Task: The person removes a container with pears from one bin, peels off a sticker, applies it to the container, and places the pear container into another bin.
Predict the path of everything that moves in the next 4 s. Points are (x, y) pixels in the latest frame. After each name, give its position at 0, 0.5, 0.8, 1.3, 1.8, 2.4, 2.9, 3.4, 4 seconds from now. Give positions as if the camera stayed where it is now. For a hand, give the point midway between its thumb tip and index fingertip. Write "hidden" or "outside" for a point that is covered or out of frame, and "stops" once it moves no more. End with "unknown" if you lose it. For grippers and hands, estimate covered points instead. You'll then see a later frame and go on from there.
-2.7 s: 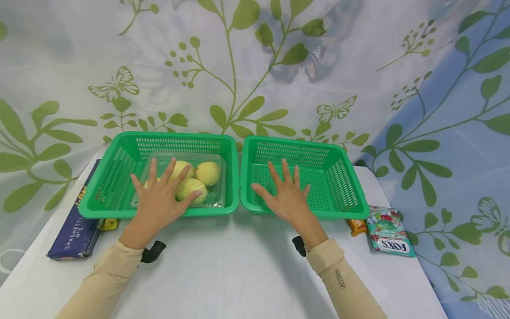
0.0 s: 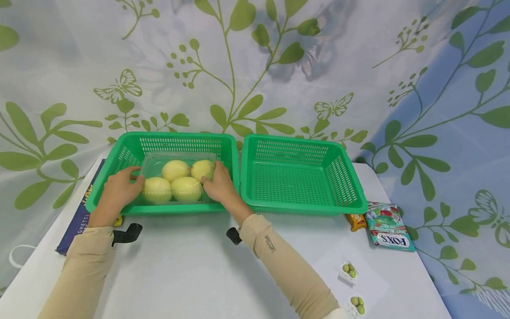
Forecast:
left hand: (143, 171) (144, 169) (144, 169) (144, 169) (145, 170) (143, 169) (136, 169) stops

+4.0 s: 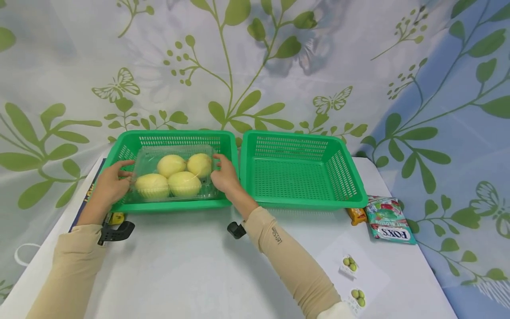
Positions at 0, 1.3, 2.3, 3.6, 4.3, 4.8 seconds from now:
clear plastic container of pears: (174, 175) (174, 171) (178, 166) (182, 168) (191, 174) (197, 176)
left hand: (133, 169) (131, 167) (134, 161) (138, 160) (147, 166) (150, 167)
right hand: (219, 165) (224, 161) (227, 155) (235, 155) (246, 155) (255, 157)

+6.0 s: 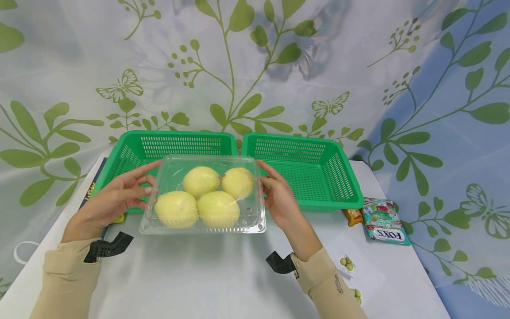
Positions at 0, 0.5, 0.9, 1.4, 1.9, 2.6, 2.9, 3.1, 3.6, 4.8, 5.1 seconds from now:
clear plastic container of pears: (205, 195) (207, 202) (210, 208) (217, 215) (222, 225) (225, 237) (225, 240) (225, 241) (225, 247) (228, 253) (228, 253)
left hand: (158, 176) (163, 182) (165, 185) (171, 193) (174, 201) (176, 213) (176, 216) (177, 218) (179, 224) (184, 233) (185, 233)
right hand: (262, 168) (265, 175) (268, 181) (275, 188) (280, 196) (282, 204) (281, 208) (281, 211) (279, 218) (280, 226) (280, 226)

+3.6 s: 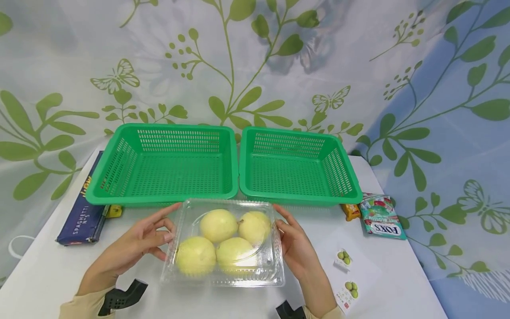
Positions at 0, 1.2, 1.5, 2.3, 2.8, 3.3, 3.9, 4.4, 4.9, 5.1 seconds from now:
clear plastic container of pears: (225, 243) (227, 249) (227, 249) (228, 249) (227, 242) (227, 235) stops
left hand: (178, 219) (183, 228) (184, 229) (186, 250) (189, 245) (190, 239) stops
right hand: (279, 213) (279, 222) (279, 222) (273, 237) (271, 231) (270, 220) (271, 220) (271, 220) (309, 221) (337, 228)

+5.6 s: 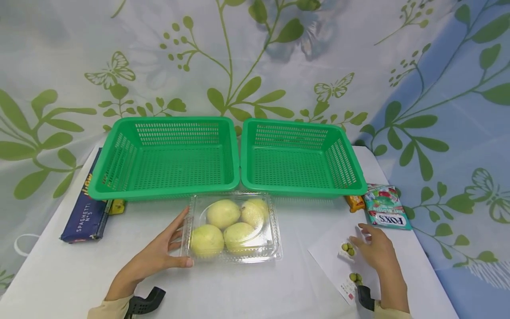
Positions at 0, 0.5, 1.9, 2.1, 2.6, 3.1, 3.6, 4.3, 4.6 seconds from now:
small pear label sticker: (347, 253) (347, 253) (317, 229) (317, 228) (319, 230) (320, 231) (315, 230) (288, 209) (276, 210)
white sticker backing sheet: (346, 261) (346, 261) (322, 241) stops
right hand: (360, 232) (361, 237) (316, 220) (314, 225) (316, 227) (321, 230) (321, 224) (294, 204) (281, 204)

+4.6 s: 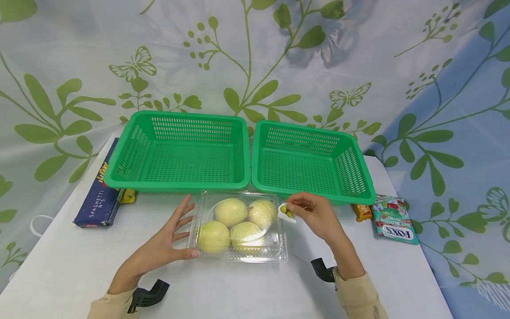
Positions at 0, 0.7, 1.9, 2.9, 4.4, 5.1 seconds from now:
small pear label sticker: (287, 212) (266, 210) (241, 217) (242, 220) (243, 214) (242, 214)
left hand: (196, 223) (197, 222) (228, 227) (241, 236) stops
right hand: (290, 206) (271, 204) (243, 211) (242, 210) (245, 202) (244, 203)

